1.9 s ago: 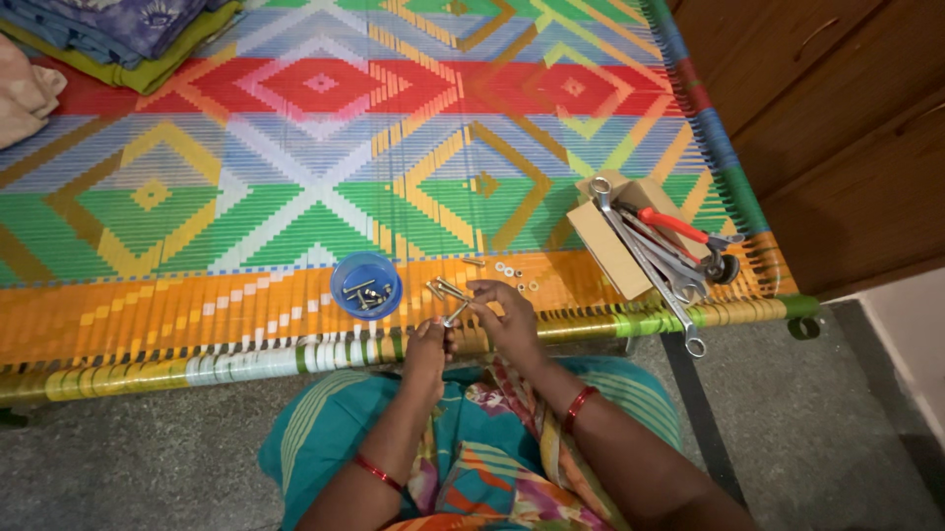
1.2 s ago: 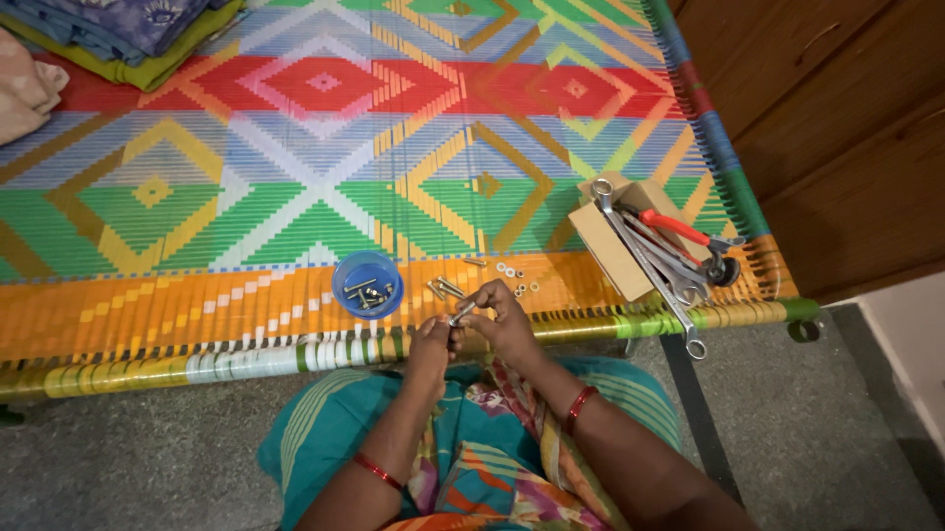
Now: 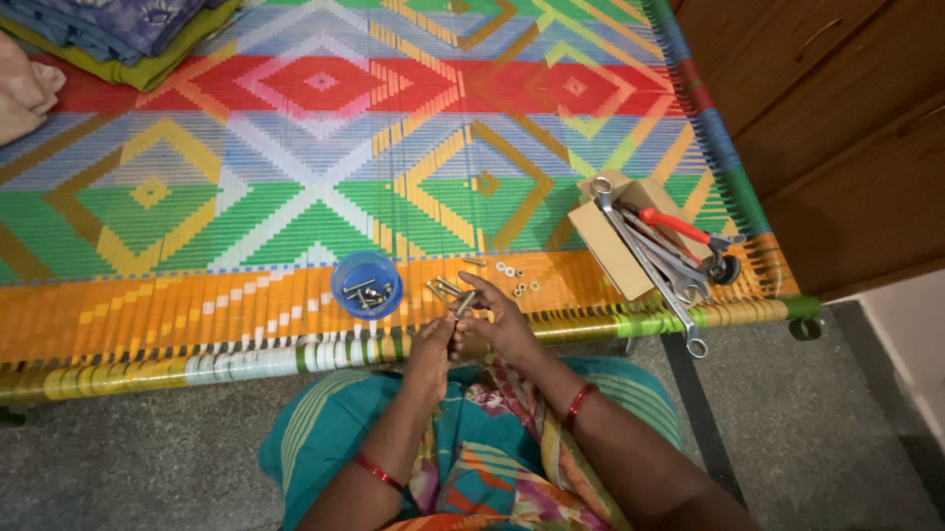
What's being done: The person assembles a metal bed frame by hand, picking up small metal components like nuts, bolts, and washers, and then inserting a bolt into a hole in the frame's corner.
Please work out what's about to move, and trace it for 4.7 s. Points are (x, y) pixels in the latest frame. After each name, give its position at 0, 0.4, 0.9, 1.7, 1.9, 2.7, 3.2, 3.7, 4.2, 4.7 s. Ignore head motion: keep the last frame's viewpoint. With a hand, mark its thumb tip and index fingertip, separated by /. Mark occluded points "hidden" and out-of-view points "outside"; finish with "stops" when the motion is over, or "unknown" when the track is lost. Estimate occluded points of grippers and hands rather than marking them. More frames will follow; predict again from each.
small metal hex nut: (515, 292) (519, 291) (518, 294) (476, 299) (476, 301) (475, 307) (481, 313) (476, 302) stops
right hand: (460, 321)/(460, 272) (519, 295)/(513, 284) (518, 299)/(518, 296) (479, 309)/(473, 294) (477, 309)/(471, 297) (474, 312)/(471, 306) (478, 293)/(487, 321) (501, 284)/(476, 296) (497, 285)/(473, 296) (485, 295)/(473, 299)

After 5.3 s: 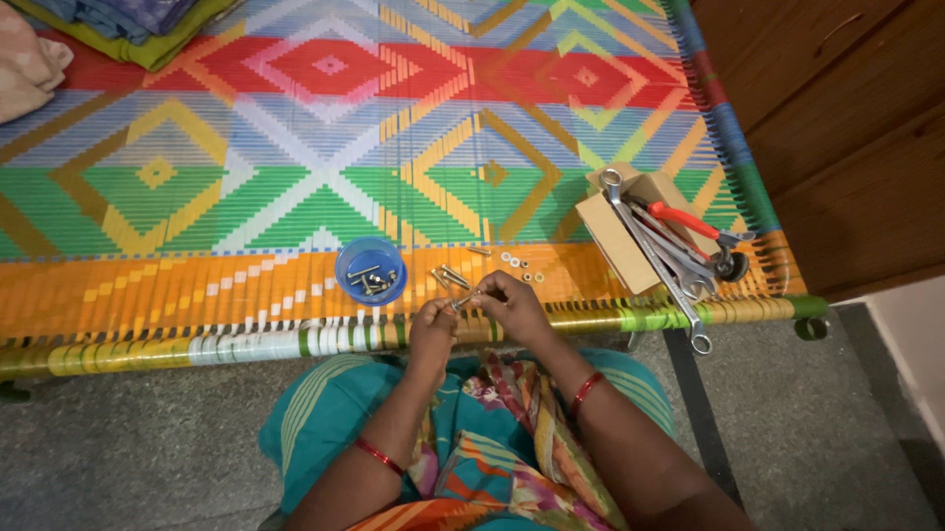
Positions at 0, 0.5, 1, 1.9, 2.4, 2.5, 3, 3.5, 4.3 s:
right hand: (475, 299)/(481, 295) (475, 301)/(465, 283) (473, 304)/(465, 281) (487, 294)/(476, 286) stops

